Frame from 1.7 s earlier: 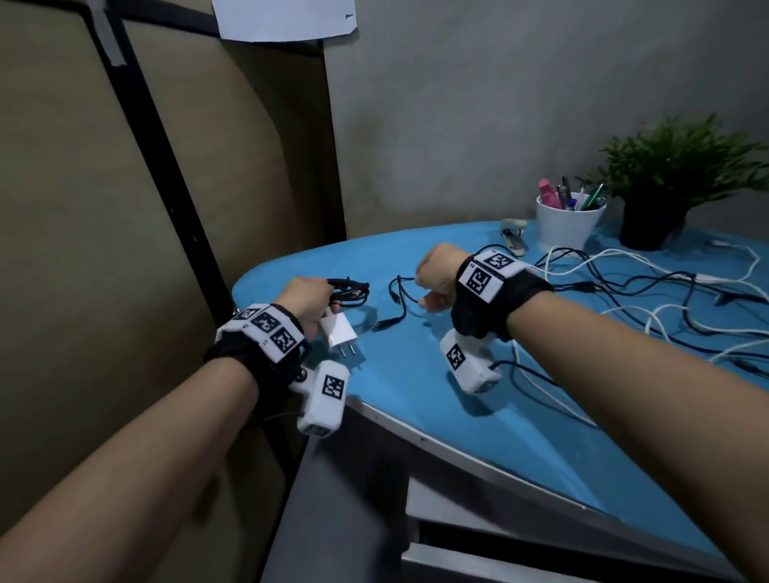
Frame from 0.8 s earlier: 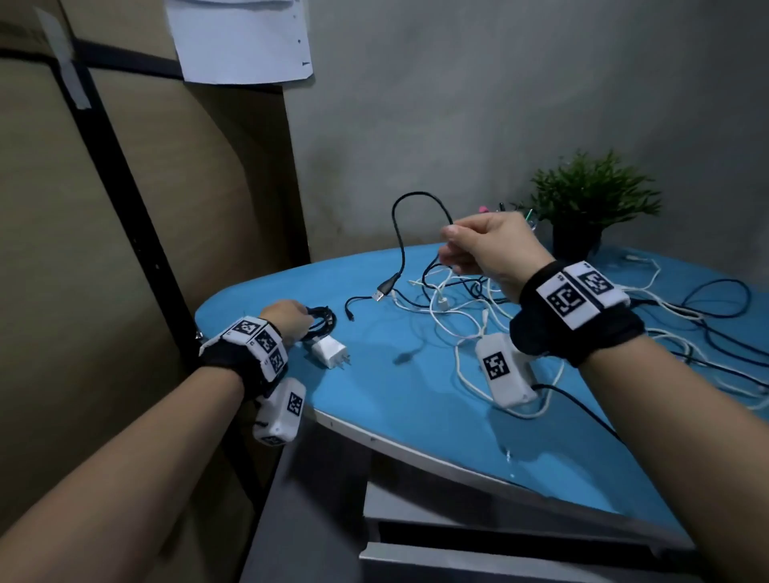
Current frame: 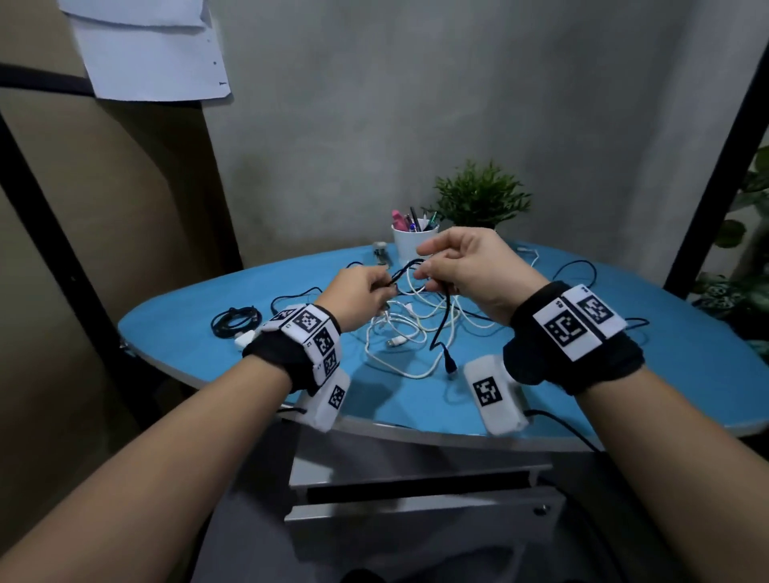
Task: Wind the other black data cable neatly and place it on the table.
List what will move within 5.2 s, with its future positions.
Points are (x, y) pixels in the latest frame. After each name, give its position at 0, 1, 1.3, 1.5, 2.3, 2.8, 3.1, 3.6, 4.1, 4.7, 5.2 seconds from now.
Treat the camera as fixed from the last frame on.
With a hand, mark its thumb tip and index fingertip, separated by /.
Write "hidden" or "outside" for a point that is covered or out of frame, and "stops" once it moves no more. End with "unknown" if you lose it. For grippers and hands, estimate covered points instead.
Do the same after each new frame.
long black USB data cable: (430, 282) (467, 226) (475, 254) (474, 252) (506, 278) (486, 364) (472, 361) (483, 340) (505, 331) (467, 323) (510, 322)
left hand: (393, 288)/(390, 297) (420, 274)/(430, 258) (447, 282)/(445, 281) (454, 264)/(440, 252) (422, 323)/(424, 322) (438, 393)/(440, 404) (445, 336)/(445, 335) (420, 344)/(426, 352) (433, 360)/(428, 364) (423, 297)/(426, 301) (436, 378)/(442, 386)
right hand: (421, 264)/(420, 254) (517, 224)/(512, 236) (500, 240)/(497, 251) (492, 239)/(490, 248) (546, 289)/(530, 309) (522, 308)/(513, 294) (485, 337)/(466, 331) (505, 303)/(504, 337) (523, 288)/(507, 288) (488, 294)/(480, 331) (517, 283)/(504, 298)

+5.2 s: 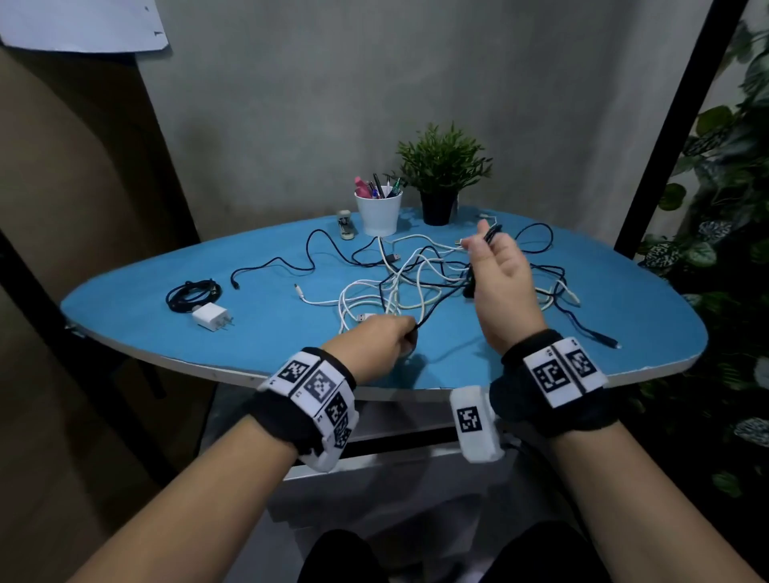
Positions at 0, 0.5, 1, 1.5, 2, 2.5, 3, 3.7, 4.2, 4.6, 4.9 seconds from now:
long black USB data cable: (466, 279) (417, 279) (469, 265) (473, 261) (425, 292) (503, 249) (464, 263) (464, 254) (491, 251) (462, 249) (435, 267)
left hand: (398, 338)/(404, 346) (385, 252)/(390, 253) (397, 319)/(412, 322) (406, 288)/(408, 287) (386, 253)/(385, 255) (388, 300)/(384, 308) (411, 270)/(416, 269) (396, 271)/(406, 264) (400, 306)/(404, 309) (405, 240)/(408, 240) (400, 219)/(405, 225)
right hand: (471, 239)/(461, 256) (418, 287)/(426, 313) (488, 223)/(474, 240) (463, 252)/(464, 263) (425, 272)/(428, 307) (529, 210)/(511, 215) (454, 268)/(451, 275) (484, 219)/(471, 240) (491, 218)/(479, 218) (449, 259)/(448, 269) (436, 247)/(440, 269)

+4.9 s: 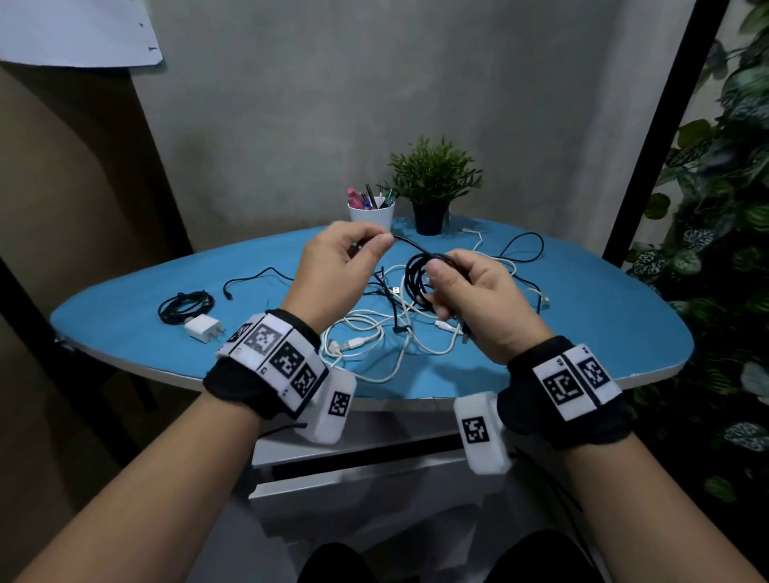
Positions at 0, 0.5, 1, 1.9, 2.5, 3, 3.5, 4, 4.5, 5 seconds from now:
long black USB data cable: (425, 278) (433, 280) (480, 253) (442, 285) (431, 311) (442, 293) (440, 295) (429, 304) (421, 313) (439, 294)
left hand: (391, 231)/(395, 237) (420, 264)/(427, 275) (433, 321)/(437, 331) (421, 265)/(425, 271) (416, 293)/(425, 300) (393, 309)/(402, 321) (378, 313)/(383, 320) (392, 275)/(430, 299) (435, 342)/(428, 332) (436, 347)/(436, 343)
right hand: (426, 259)/(430, 280) (451, 249)/(441, 267) (497, 213)/(492, 226) (444, 257)/(448, 264) (439, 294)/(421, 277) (454, 270)/(442, 259) (452, 271)/(438, 260) (434, 284)/(419, 271) (429, 293)/(419, 280) (450, 270)/(444, 253)

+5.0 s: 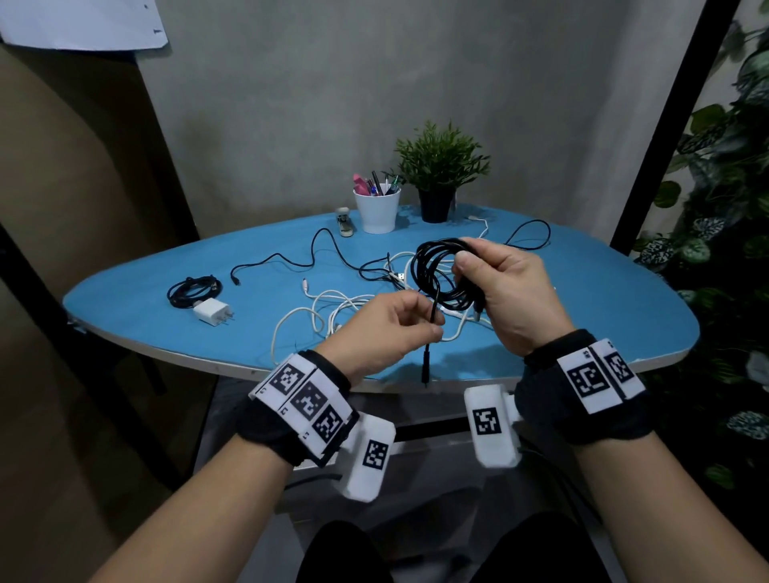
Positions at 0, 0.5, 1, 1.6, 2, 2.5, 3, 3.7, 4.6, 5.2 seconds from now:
long black USB data cable: (446, 276) (473, 273) (460, 265) (452, 269) (447, 270) (420, 280) (421, 275) (440, 285) (428, 289) (422, 288)
left hand: (442, 329)/(442, 325) (404, 299)/(403, 298) (388, 271)/(383, 273) (436, 277)/(443, 279) (412, 250)/(426, 263) (410, 228)/(400, 273) (400, 237)/(385, 279) (438, 286)/(434, 295) (416, 271)/(420, 256) (416, 261)/(418, 271)
right hand: (457, 253)/(451, 235) (478, 256)/(469, 237) (473, 242)/(465, 228) (460, 244)/(450, 232) (457, 249)/(452, 236) (434, 298)/(419, 275) (433, 268)/(430, 261) (469, 250)/(467, 257) (463, 253)/(464, 254) (447, 249)/(446, 252)

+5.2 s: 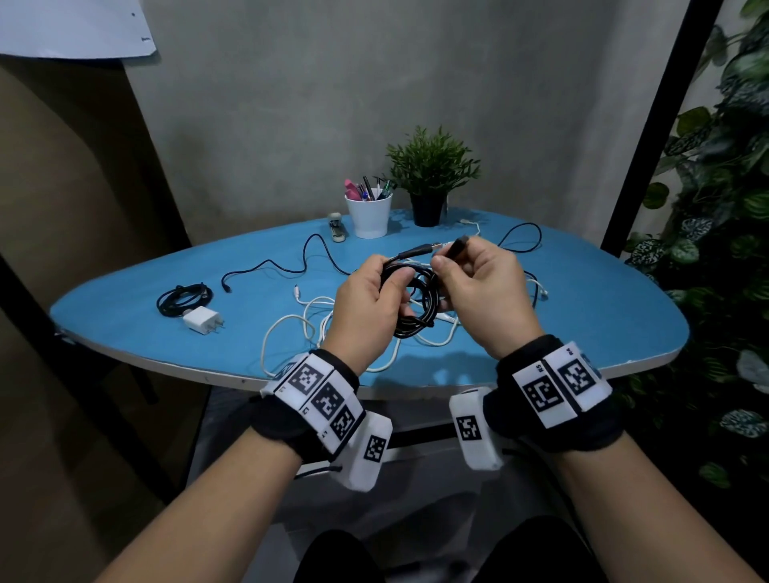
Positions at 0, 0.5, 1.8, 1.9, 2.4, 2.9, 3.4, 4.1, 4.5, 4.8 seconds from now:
long black USB data cable: (411, 295) (414, 292) (425, 299) (425, 298) (424, 299) (413, 305) (407, 310) stops
left hand: (405, 267)/(407, 277) (388, 268)/(386, 275) (356, 255)/(383, 258) (358, 255)/(380, 267) (399, 297)/(404, 307) (410, 291)/(395, 288) (386, 280)/(401, 283) (373, 275)/(370, 264) (380, 283)/(399, 271) (375, 286)/(396, 279)
right hand: (435, 255)/(434, 258) (455, 255)/(456, 262) (442, 286)/(440, 281) (443, 285)/(442, 280) (437, 278)/(438, 273) (427, 283)/(421, 281) (421, 287)/(417, 287) (409, 299)/(412, 300) (417, 285)/(419, 284) (415, 288)/(417, 285)

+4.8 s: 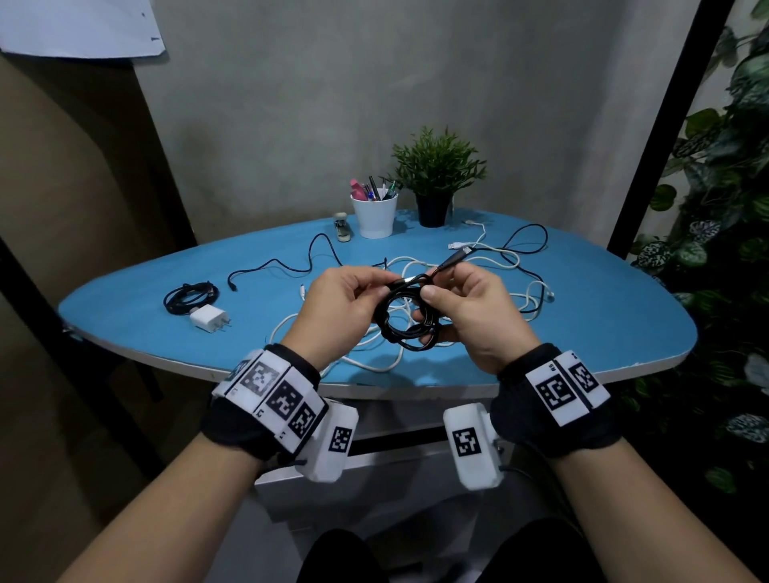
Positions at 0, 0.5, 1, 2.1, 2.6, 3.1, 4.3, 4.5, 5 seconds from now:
long black USB data cable: (408, 311) (402, 317) (402, 319) (408, 309) (412, 307) (395, 314) (404, 307) (409, 306) (388, 302)
left hand: (383, 286)/(404, 278) (383, 286)/(406, 279) (390, 291)/(408, 290) (400, 290)/(420, 281) (411, 300)/(421, 288) (396, 282)/(390, 279) (386, 260)/(399, 261) (397, 277)/(406, 267) (377, 276)/(381, 262)
right hand: (423, 288)/(425, 285) (417, 292)/(413, 290) (412, 299)/(408, 297) (430, 269)/(432, 279) (436, 271)/(438, 264) (421, 289)/(408, 282) (426, 269)/(415, 271) (432, 264)/(423, 262) (406, 287)/(402, 266)

